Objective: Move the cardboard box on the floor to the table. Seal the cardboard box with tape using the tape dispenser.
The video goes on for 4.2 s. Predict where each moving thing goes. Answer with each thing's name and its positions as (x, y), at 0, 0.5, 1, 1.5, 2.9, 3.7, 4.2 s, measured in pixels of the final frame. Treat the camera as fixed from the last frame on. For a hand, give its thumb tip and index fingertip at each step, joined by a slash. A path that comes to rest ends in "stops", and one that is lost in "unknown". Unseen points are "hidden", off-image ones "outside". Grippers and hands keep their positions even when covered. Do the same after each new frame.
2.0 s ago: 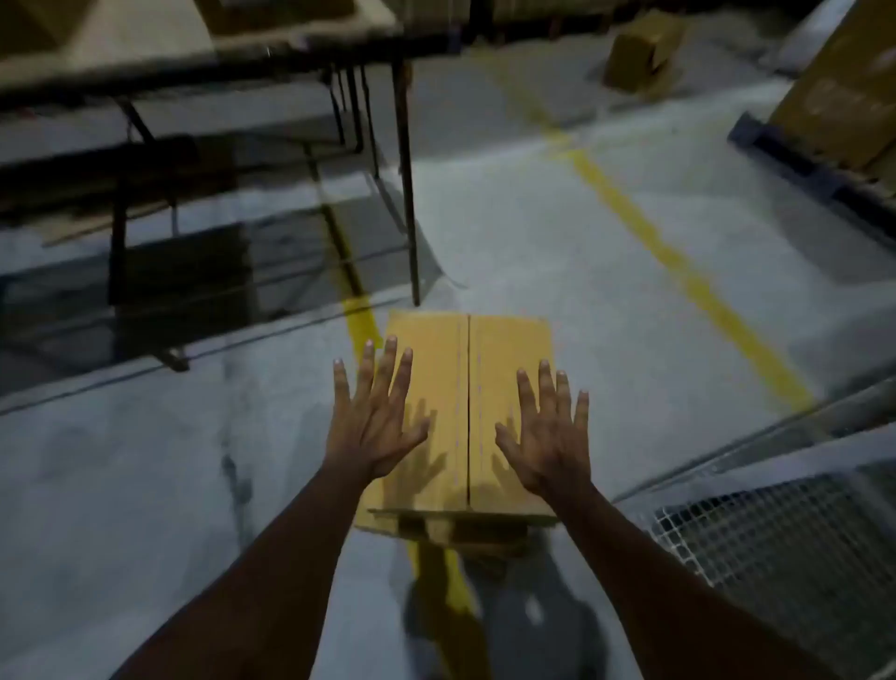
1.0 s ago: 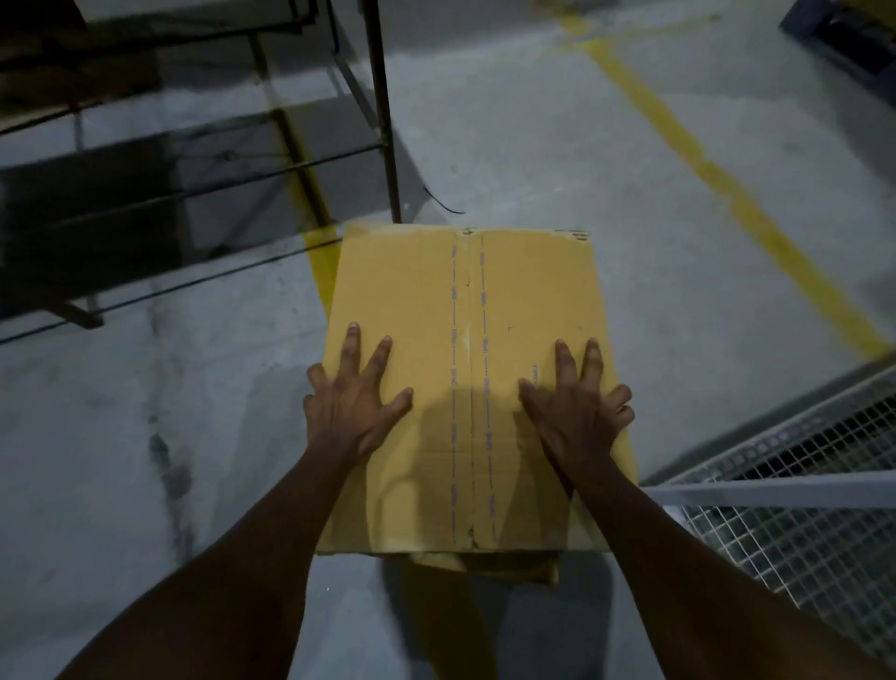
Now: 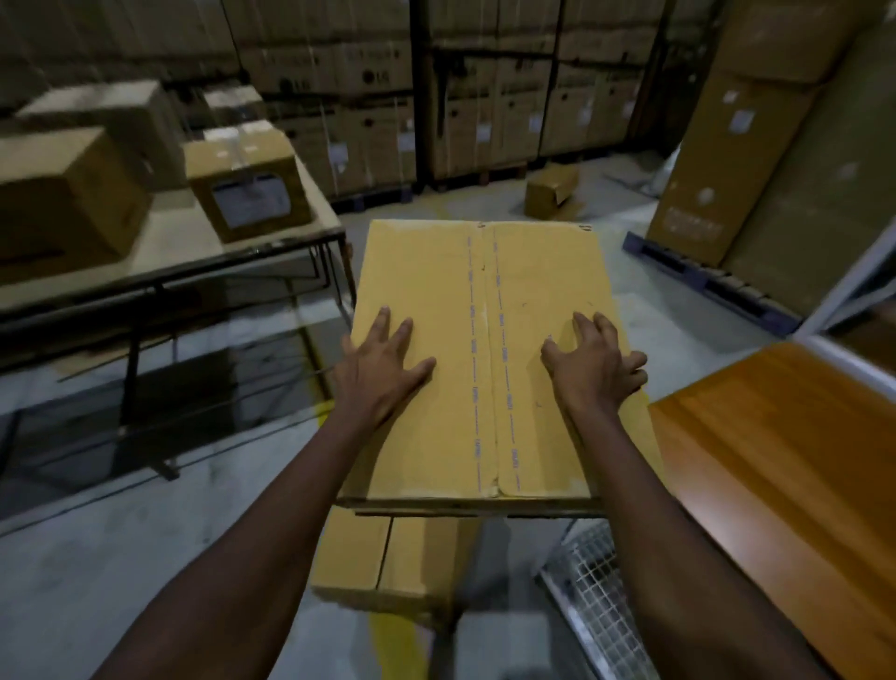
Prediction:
tan cardboard box: (493, 365) (782, 490) (849, 548) (824, 536) outside outside outside
left hand: (435, 356)/(405, 315) (713, 453)/(665, 393) (860, 590)/(824, 489) outside outside outside (890, 420)/outside
right hand: (549, 340)/(579, 318) (869, 457)/(884, 437) outside outside outside outside outside

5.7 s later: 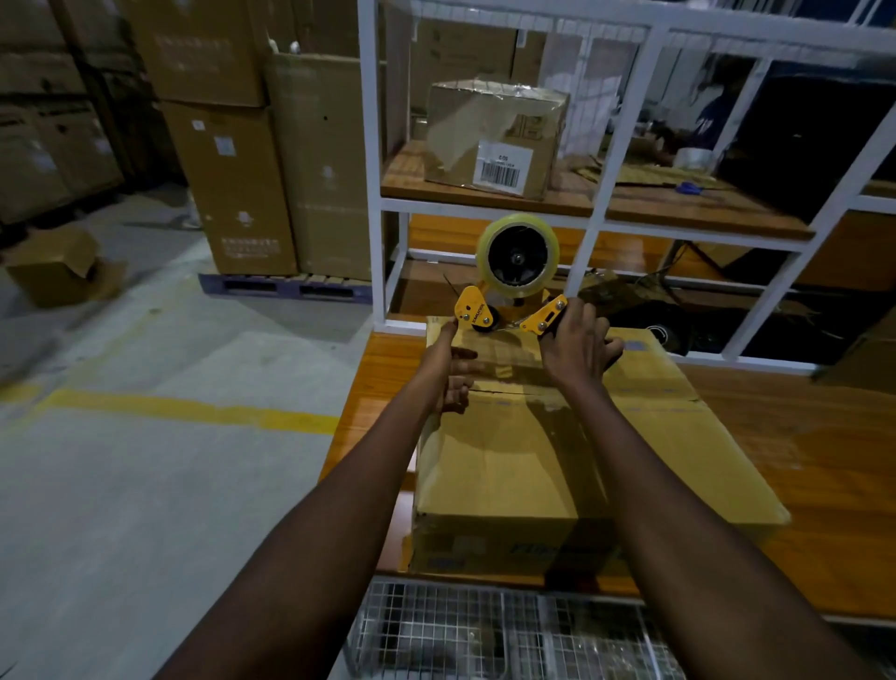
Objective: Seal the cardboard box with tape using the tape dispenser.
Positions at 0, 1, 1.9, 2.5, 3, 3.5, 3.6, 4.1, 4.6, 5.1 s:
yellow tape dispenser with tape roll: (515, 283) (519, 297) (493, 348) (495, 352) (495, 354) (491, 356) (492, 356) (516, 363) (527, 365) (585, 369)
left hand: (454, 324)/(478, 360) (440, 354)/(445, 358) (409, 388)/(409, 401) (421, 398)/(396, 399) (437, 409)/(420, 395) (445, 408)/(425, 363) (445, 410)/(429, 361) (439, 404)/(435, 367) (472, 397)/(454, 360) (480, 405)/(450, 365)
right hand: (556, 328)/(568, 314) (553, 339)/(567, 319) (528, 379)/(536, 353) (528, 382)/(536, 354) (526, 382)/(537, 357) (530, 379)/(536, 358) (530, 378)/(535, 361) (557, 384)/(564, 358) (581, 390)/(582, 363) (640, 382)/(643, 361)

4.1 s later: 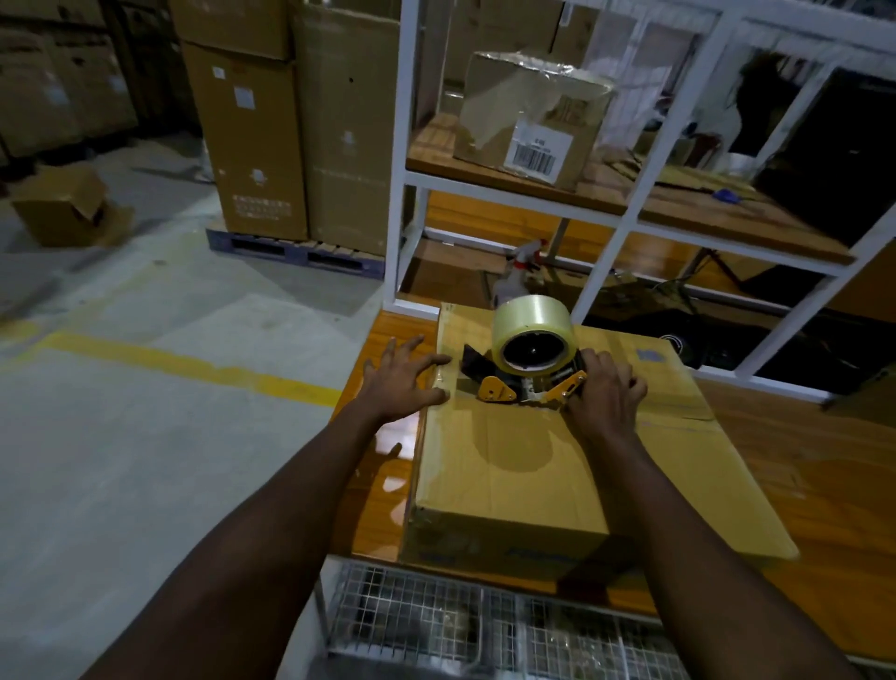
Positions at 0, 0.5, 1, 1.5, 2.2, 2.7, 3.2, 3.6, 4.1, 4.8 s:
tan cardboard box: (574, 449) (580, 449) (590, 462) (606, 466) (626, 471) (610, 472) (585, 466) (598, 468) stops
yellow tape dispenser with tape roll: (529, 360) (541, 363) (600, 374) (618, 382) (691, 384) (678, 389) (674, 392) (713, 400) (728, 405) (743, 412)
left hand: (445, 394)/(445, 355) (481, 391)/(465, 350) (488, 400)/(461, 355) (557, 417)/(531, 378) (550, 416)/(529, 378) (615, 435)/(589, 393) (601, 430)/(577, 390) (613, 429)/(591, 390) (661, 447)/(633, 403) (726, 478)/(664, 410)
right hand: (569, 387)/(581, 361) (594, 395)/(599, 367) (656, 394)/(661, 373) (680, 405)/(678, 379) (741, 411)/(744, 395) (734, 431)/(738, 410) (731, 424)/(730, 405) (771, 435)/(771, 418) (780, 446)/(784, 425) (784, 463)/(790, 433)

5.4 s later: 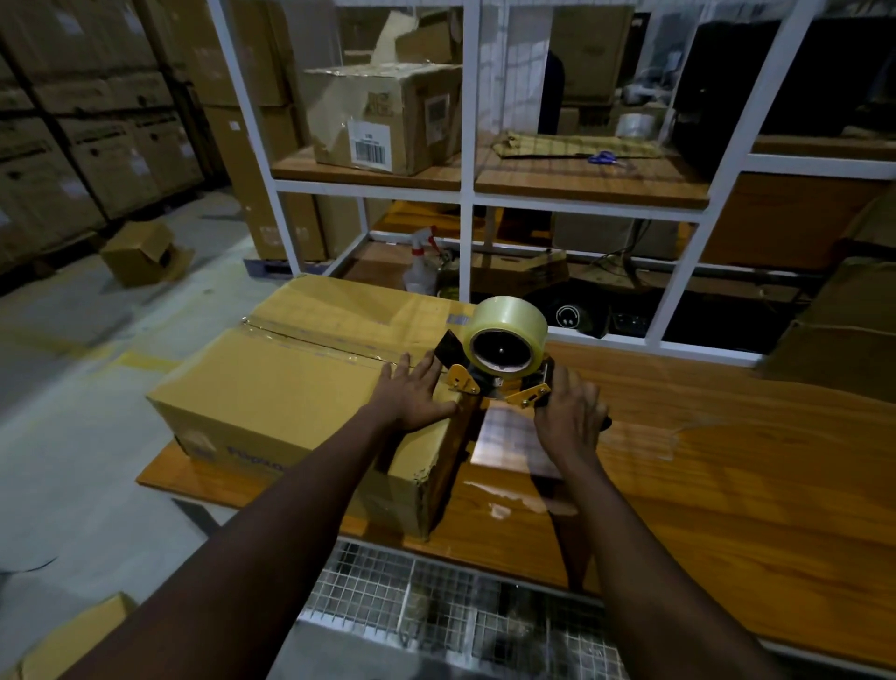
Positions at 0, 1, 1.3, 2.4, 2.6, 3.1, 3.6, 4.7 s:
yellow tape dispenser with tape roll: (504, 360) (514, 383) (513, 378) (546, 392) (537, 394) (513, 389) (541, 406) (390, 284)
left hand: (457, 403)/(439, 355) (463, 407)/(446, 359) (463, 405)/(446, 360) (454, 400)/(442, 357) (453, 400)/(443, 357) (457, 399)/(443, 357) (464, 400)/(462, 367) (337, 356)/(339, 328)
right hand: (546, 407)/(554, 379) (551, 430)/(552, 411) (540, 413)/(549, 419) (561, 433)/(570, 430) (549, 431)/(561, 429) (530, 425)/(531, 431) (554, 443)/(563, 449) (423, 307)/(426, 317)

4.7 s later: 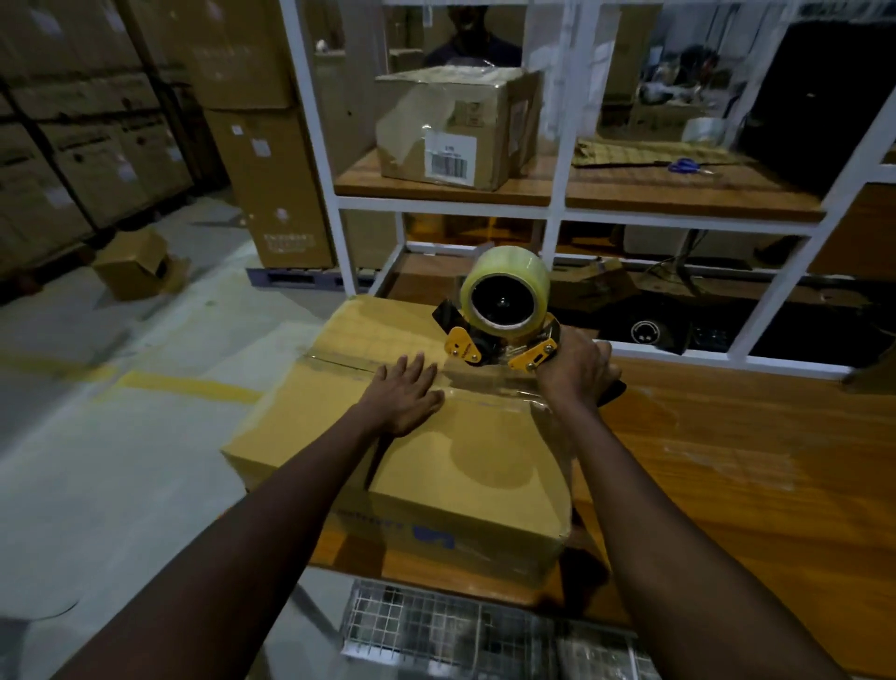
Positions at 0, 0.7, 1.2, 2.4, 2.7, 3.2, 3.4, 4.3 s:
tan cardboard box: (413, 435) (496, 431) (521, 440) (565, 451) (562, 449) (566, 453) (582, 446) (590, 435)
yellow tape dispenser with tape roll: (504, 315) (430, 326) (457, 332) (570, 415) (577, 424) (537, 399) (524, 411) (565, 381)
left hand: (439, 395)/(431, 361) (362, 397)/(356, 373) (344, 425)/(366, 384) (556, 534)/(514, 493) (478, 488)/(462, 444) (459, 475)/(440, 442) (465, 483)/(441, 455) (431, 431)/(444, 413)
right hand: (544, 341)/(548, 352) (468, 351)/(467, 359) (501, 364)/(496, 372) (649, 440)/(650, 460) (638, 465)/(645, 479) (597, 462)/(609, 447) (588, 469)/(606, 451) (599, 437)/(617, 435)

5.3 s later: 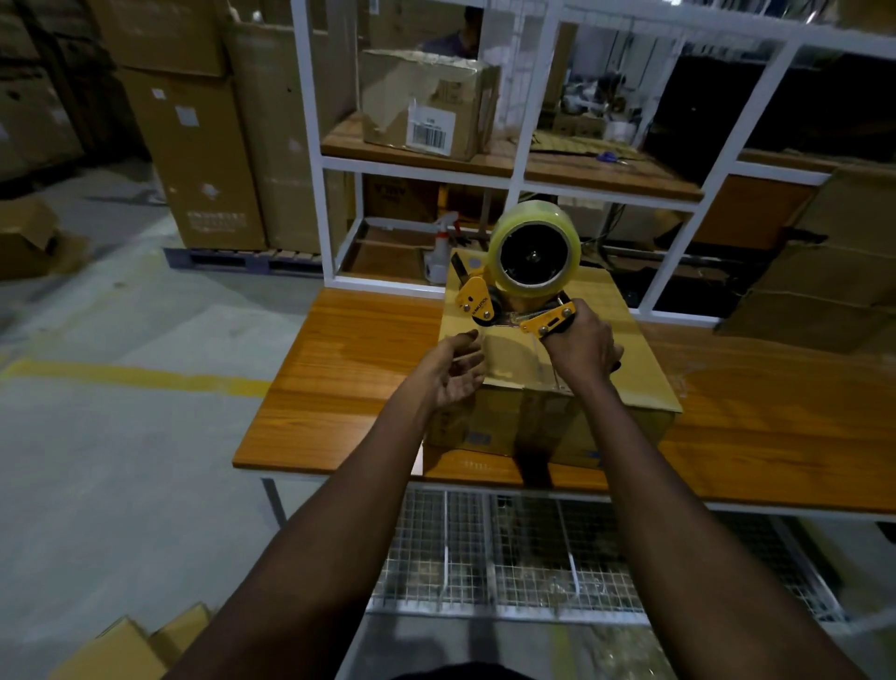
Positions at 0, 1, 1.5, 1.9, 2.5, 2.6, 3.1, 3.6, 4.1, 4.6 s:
yellow tape dispenser with tape roll: (528, 276) (496, 329) (490, 337) (490, 339) (491, 344) (489, 343) (539, 354) (539, 355) (589, 364) (663, 374)
left hand: (477, 337)/(484, 352) (410, 369)/(415, 374) (426, 379)/(420, 404) (430, 405)/(431, 376) (454, 407)/(434, 371) (454, 407)/(433, 370) (446, 404)/(433, 375) (470, 414)/(447, 362) (544, 418)/(503, 367) (562, 415)/(511, 370)
right hand: (545, 318)/(559, 319) (527, 365)/(535, 352) (532, 370)/(536, 355) (532, 373)/(537, 357) (529, 372)/(538, 362) (527, 373)/(538, 364) (581, 379)/(594, 369) (591, 381)/(600, 364) (646, 385)/(651, 371) (718, 399)/(721, 386)

